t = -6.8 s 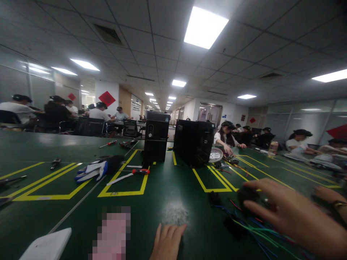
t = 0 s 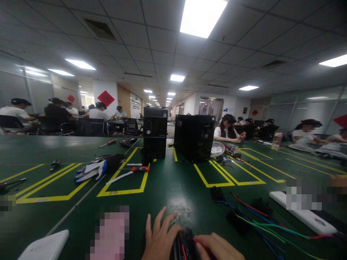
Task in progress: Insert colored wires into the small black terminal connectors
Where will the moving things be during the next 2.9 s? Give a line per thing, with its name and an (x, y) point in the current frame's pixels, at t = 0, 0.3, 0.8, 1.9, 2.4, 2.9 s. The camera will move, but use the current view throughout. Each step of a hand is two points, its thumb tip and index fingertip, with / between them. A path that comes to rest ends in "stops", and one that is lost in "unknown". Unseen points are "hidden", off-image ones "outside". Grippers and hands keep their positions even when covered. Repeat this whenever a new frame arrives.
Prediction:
left hand: (176, 238)/(182, 232) (183, 244)/(182, 232) (180, 244)/(184, 232) unknown

